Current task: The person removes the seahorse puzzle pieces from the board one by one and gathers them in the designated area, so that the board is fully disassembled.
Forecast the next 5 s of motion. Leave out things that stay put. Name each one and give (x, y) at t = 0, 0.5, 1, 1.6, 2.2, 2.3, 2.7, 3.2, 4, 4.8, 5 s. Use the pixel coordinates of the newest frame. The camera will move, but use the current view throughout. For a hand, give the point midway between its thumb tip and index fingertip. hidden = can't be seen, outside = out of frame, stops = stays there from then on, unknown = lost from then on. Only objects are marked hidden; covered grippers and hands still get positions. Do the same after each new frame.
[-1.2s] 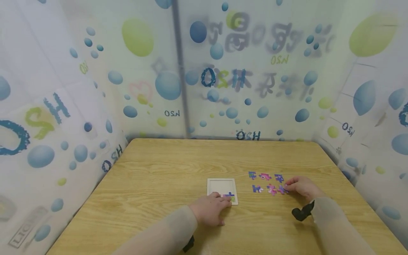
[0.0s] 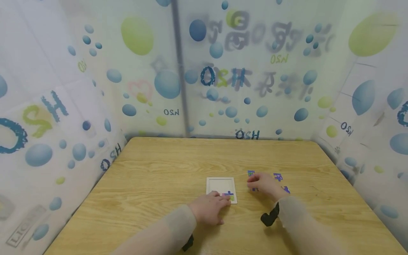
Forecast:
right hand: (244, 184) (226, 191) (226, 192) (226, 192) (226, 192) (226, 192) (226, 192) (220, 190) (209, 195) stops

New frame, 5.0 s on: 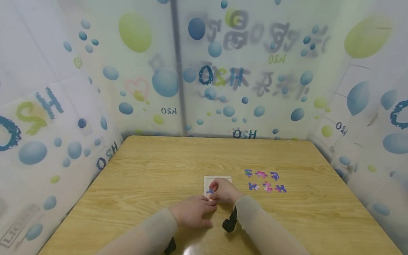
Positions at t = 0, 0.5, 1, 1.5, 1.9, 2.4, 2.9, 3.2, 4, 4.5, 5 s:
orange and blue corner puzzle piece: (210, 194) (210, 194) (210, 194) (210, 194) (210, 194) (210, 193) (210, 193) (210, 192) (214, 190) (228, 183) (249, 190)
right hand: (206, 194) (206, 194) (206, 193) (206, 194) (206, 193) (207, 192) (207, 191) (208, 190) (210, 187) (225, 180) (247, 188)

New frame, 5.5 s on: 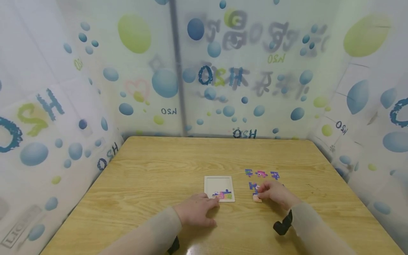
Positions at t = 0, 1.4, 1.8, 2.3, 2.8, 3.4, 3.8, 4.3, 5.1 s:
right hand: (255, 195) (216, 191) stops

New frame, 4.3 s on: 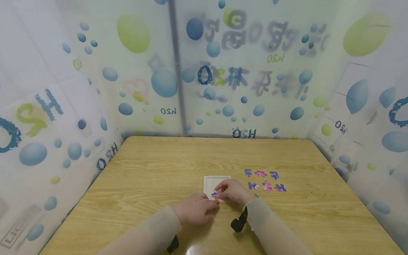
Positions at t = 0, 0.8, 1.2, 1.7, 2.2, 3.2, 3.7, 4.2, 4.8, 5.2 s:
pink and blue edge puzzle piece: (217, 196) (217, 196) (218, 195) (218, 194) (223, 192) (264, 193) (273, 200) stops
right hand: (213, 195) (215, 194) (214, 193) (214, 191) (220, 188) (262, 190) (271, 197) (264, 192) (230, 185) (222, 192)

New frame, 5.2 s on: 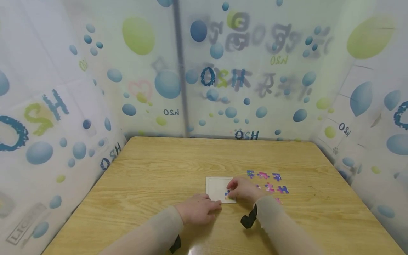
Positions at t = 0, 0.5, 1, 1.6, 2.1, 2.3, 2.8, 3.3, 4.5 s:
yellow-green and blue corner puzzle piece: (229, 196) (229, 196) (229, 195) (229, 195) (229, 195) (229, 195) (229, 194) (229, 195) (236, 190)
right hand: (224, 193) (224, 194) (225, 194) (225, 194) (225, 194) (225, 194) (225, 195) (226, 194) (232, 187)

